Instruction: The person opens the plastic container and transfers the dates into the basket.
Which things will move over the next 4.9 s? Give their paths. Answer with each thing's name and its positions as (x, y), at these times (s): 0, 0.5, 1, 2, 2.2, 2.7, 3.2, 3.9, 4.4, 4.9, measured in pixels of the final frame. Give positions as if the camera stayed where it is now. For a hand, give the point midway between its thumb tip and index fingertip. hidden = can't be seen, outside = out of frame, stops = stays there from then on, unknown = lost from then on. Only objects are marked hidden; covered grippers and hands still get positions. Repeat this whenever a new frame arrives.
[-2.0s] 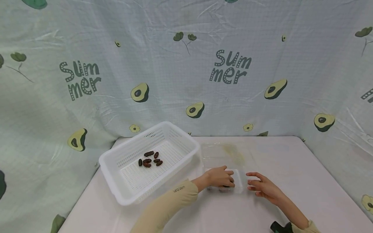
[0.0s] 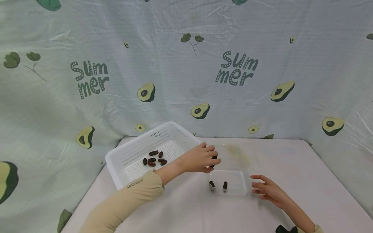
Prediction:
dark brown date: (213, 161) (187, 149) (162, 142) (150, 144) (156, 157) stops
left hand: (212, 164) (187, 153) (162, 145) (150, 146) (150, 146) (152, 146) (162, 147) (191, 158) (217, 178) (222, 181)

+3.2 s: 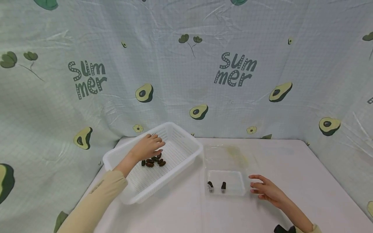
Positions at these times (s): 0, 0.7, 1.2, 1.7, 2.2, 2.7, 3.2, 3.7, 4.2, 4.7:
dark brown date: (224, 186) (224, 186) (224, 186) (224, 186) (224, 186) (225, 186) (225, 183) (222, 174) (215, 158) (177, 143)
left hand: (161, 148) (190, 159) (216, 178) (221, 182) (223, 187) (223, 187) (225, 185) (221, 176) (213, 162) (178, 146)

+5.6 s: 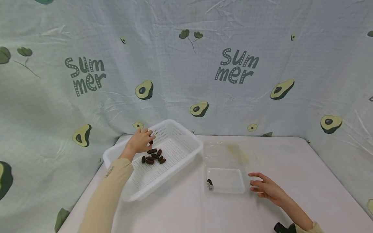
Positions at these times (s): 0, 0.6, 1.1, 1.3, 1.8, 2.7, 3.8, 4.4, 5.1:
dark brown date: (151, 140) (149, 148) stops
left hand: (150, 142) (148, 144) (155, 144) (162, 143) (189, 149) (214, 181) (216, 182) (212, 183) (216, 175)

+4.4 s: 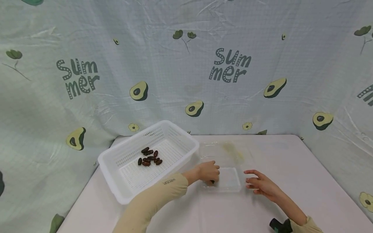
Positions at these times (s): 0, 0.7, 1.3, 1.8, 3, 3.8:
dark brown date: (212, 181) hidden hidden hidden hidden (161, 145)
left hand: (209, 183) (213, 175) (193, 159) (160, 149) (147, 144) (151, 148)

